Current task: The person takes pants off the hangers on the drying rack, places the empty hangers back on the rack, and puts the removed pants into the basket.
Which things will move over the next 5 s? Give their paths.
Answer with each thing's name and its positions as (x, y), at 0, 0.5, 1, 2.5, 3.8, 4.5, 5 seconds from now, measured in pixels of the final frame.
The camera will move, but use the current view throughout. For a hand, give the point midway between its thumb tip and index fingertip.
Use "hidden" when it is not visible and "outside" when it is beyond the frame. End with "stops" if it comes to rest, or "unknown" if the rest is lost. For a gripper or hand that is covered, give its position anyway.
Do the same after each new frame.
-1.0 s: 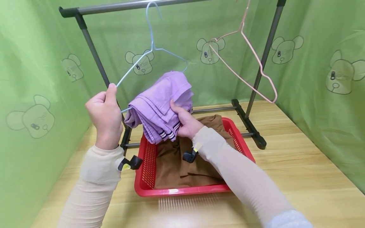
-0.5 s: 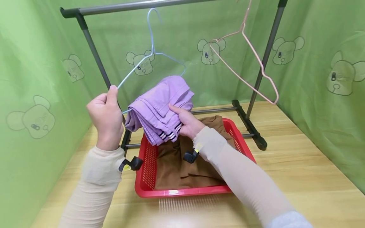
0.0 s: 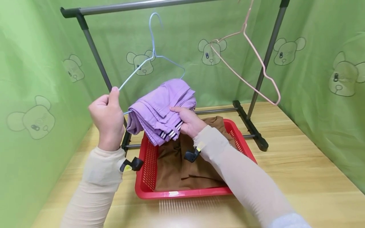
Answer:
purple pants with striped trim: (161, 111) (163, 109) (165, 108) (168, 105) (170, 97) (170, 93) (170, 90)
light blue wire hanger: (152, 77) (152, 76) (153, 77) (156, 78) (160, 77) (158, 78) (155, 78)
left hand: (127, 97) (126, 98) (128, 98) (131, 100) (136, 105) stops
right hand: (178, 109) (180, 106) (182, 103) (185, 98) (187, 89) (188, 85) (189, 80)

